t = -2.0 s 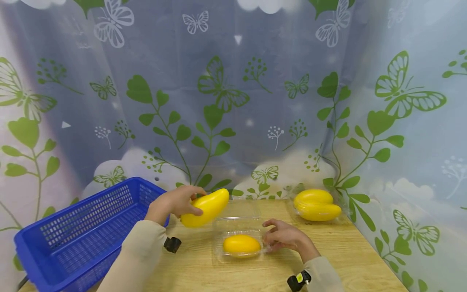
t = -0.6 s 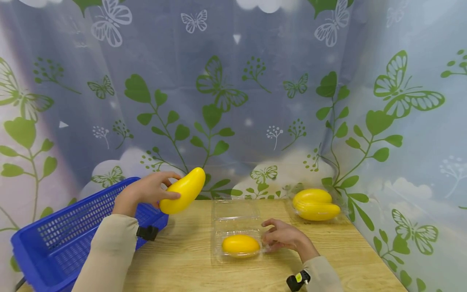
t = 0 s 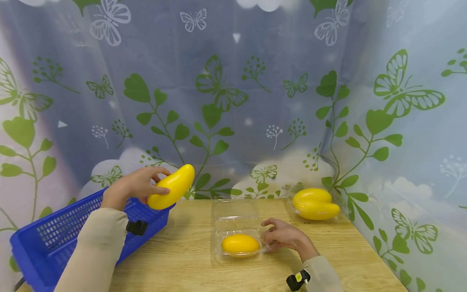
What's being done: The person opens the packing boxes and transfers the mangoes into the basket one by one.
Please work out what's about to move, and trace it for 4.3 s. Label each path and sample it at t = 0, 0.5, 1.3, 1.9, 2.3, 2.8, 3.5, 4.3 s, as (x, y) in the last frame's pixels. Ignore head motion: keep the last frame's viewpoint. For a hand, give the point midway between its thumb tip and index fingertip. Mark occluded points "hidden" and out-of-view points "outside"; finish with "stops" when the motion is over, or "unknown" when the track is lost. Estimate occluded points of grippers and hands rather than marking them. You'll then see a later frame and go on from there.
large yellow mango: (172, 187) (163, 188) (150, 188) (137, 189) (133, 193) (125, 199) (115, 204) (110, 209)
left hand: (175, 182) (167, 182) (154, 183) (142, 184) (137, 186) (130, 191) (121, 197) (117, 201)

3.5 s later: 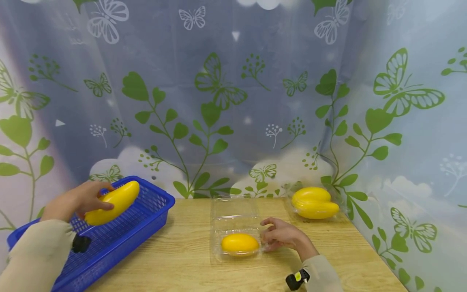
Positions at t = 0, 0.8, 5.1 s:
large yellow mango: (114, 204) (108, 209) (106, 217)
left hand: (120, 196) (115, 201) (112, 211)

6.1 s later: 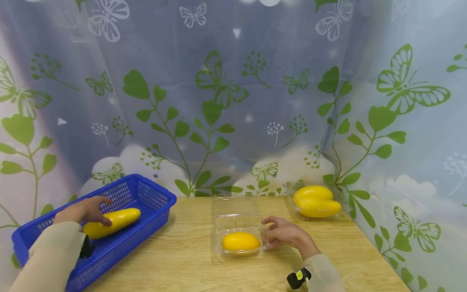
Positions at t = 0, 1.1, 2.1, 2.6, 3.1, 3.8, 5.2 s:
left hand: (119, 210) (144, 199) (181, 201) (195, 202) (206, 202) (222, 205) (247, 223)

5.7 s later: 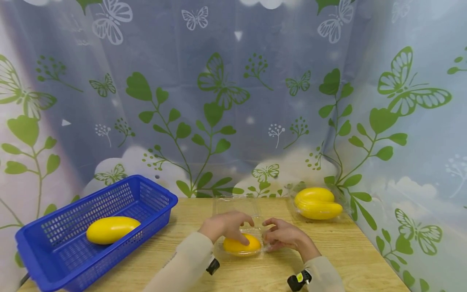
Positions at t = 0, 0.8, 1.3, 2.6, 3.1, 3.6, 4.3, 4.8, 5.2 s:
small orange-yellow mango: (242, 243) (241, 243) (240, 244) (239, 242) (239, 240) (237, 239) (236, 238) stops

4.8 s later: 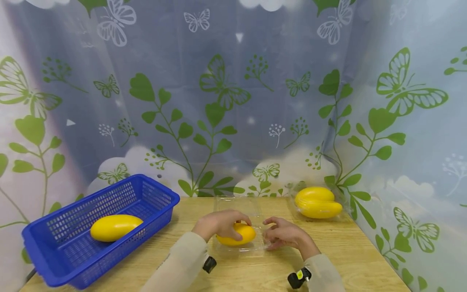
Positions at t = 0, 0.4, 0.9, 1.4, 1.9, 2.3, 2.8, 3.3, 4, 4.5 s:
small orange-yellow mango: (236, 234) (235, 234) (233, 231) (229, 225) (222, 219) (220, 217) (212, 212) (207, 209) (198, 205) (196, 206)
left hand: (247, 229) (245, 229) (243, 226) (238, 218) (231, 212) (230, 209) (223, 204) (217, 202) (211, 200) (209, 200)

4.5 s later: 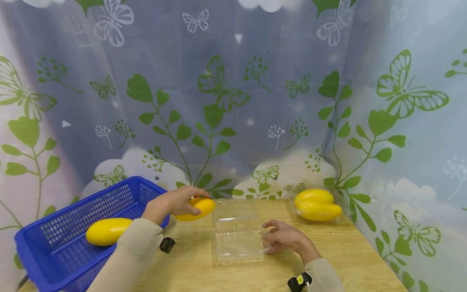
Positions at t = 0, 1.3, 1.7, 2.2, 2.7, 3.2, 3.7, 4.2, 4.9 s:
small orange-yellow mango: (194, 209) (188, 204) (180, 202) (172, 202) (161, 202) (150, 202) (141, 201) (132, 201) (122, 202)
left hand: (207, 203) (201, 198) (194, 195) (187, 195) (176, 196) (168, 195) (158, 194) (149, 195) (140, 196)

